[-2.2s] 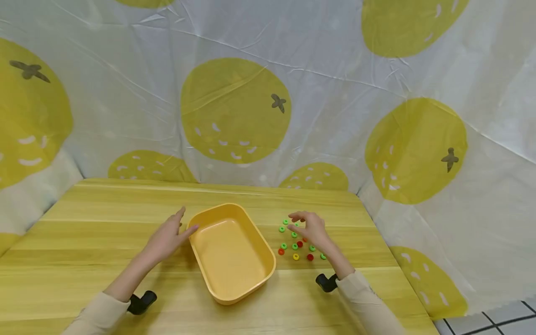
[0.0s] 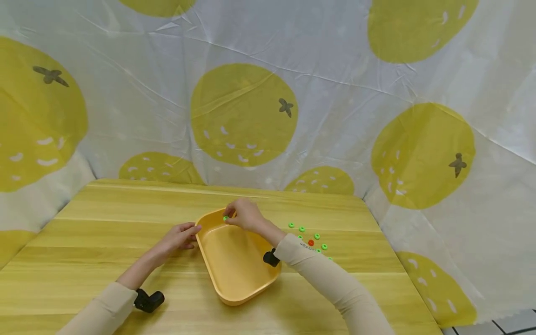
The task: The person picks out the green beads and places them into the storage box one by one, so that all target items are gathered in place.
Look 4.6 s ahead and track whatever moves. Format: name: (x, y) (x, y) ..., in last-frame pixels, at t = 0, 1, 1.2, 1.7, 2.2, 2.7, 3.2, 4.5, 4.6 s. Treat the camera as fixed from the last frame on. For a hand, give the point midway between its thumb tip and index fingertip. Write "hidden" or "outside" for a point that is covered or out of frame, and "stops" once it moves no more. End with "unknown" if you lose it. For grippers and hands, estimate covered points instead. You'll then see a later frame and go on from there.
green ring bead: (226, 218) (214, 236) stops
green ring bead: (291, 225) (291, 225) (291, 225) (291, 225) (291, 225) (291, 225) (291, 225) (262, 203) (254, 202)
right hand: (218, 220) (208, 233) (212, 227) (234, 207) (273, 206) (285, 220) (284, 224) (255, 205) (248, 205)

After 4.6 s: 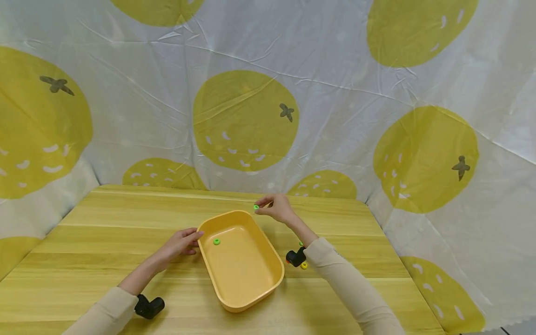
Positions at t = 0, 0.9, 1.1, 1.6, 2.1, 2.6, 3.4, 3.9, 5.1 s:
green ring bead: (255, 207) (221, 233) (223, 236) stops
green ring bead: (304, 233) (304, 233) (304, 233) (304, 233) (304, 233) (304, 233) (304, 233) (304, 233) (271, 207)
right hand: (249, 210) (215, 236) (216, 239) (217, 240) (223, 229) (242, 209) (295, 224) (298, 234) (263, 210)

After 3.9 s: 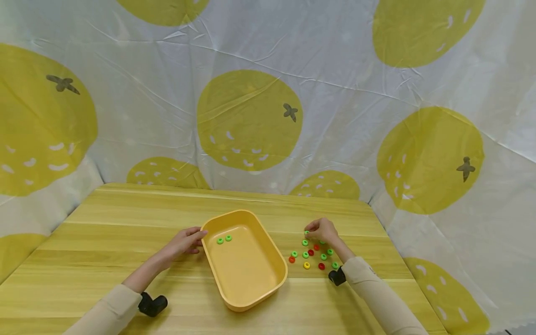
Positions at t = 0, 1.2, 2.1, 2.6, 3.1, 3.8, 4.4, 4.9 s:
green ring bead: (307, 233) (274, 207) (233, 220) (235, 233) stops
right hand: (301, 234) (266, 210) (225, 223) (227, 234) (229, 236) (235, 221) (275, 208) (298, 226)

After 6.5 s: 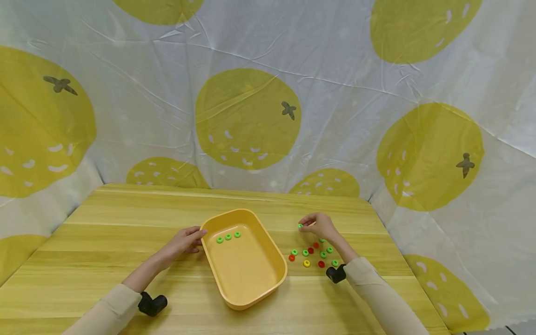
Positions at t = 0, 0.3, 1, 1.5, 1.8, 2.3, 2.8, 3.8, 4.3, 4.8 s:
green ring bead: (301, 225) (285, 210) (231, 217) (214, 245) (216, 252) stops
right hand: (294, 228) (277, 214) (225, 220) (208, 248) (209, 256) (209, 256) (217, 234) (281, 216) (311, 230) (316, 240)

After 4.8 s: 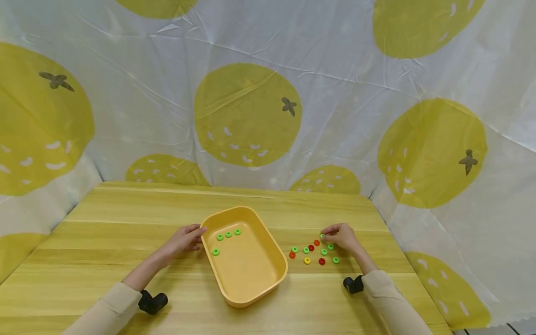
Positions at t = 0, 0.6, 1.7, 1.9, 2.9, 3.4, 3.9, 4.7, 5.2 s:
green ring bead: (322, 235) (323, 232) (278, 203) (266, 203) (227, 227) (223, 243) stops
right hand: (317, 237) (315, 234) (272, 205) (259, 205) (219, 231) (217, 246) (218, 248) (226, 228) (248, 215)

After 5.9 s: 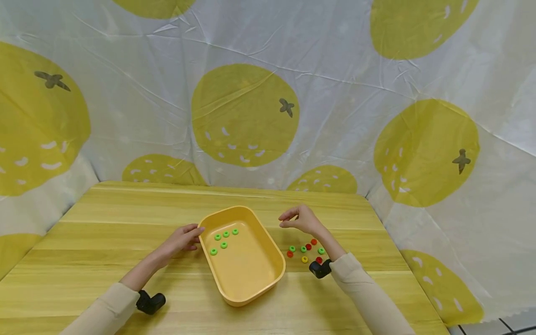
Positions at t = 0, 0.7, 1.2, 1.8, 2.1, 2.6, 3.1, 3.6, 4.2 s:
green ring bead: (292, 248) (292, 248) (291, 248) (293, 243) (293, 232) (280, 215) (250, 208) (228, 222) (226, 234)
right hand: (274, 224) (285, 245) (286, 249) (285, 247) (286, 235) (272, 218) (243, 211) (220, 226) (217, 238)

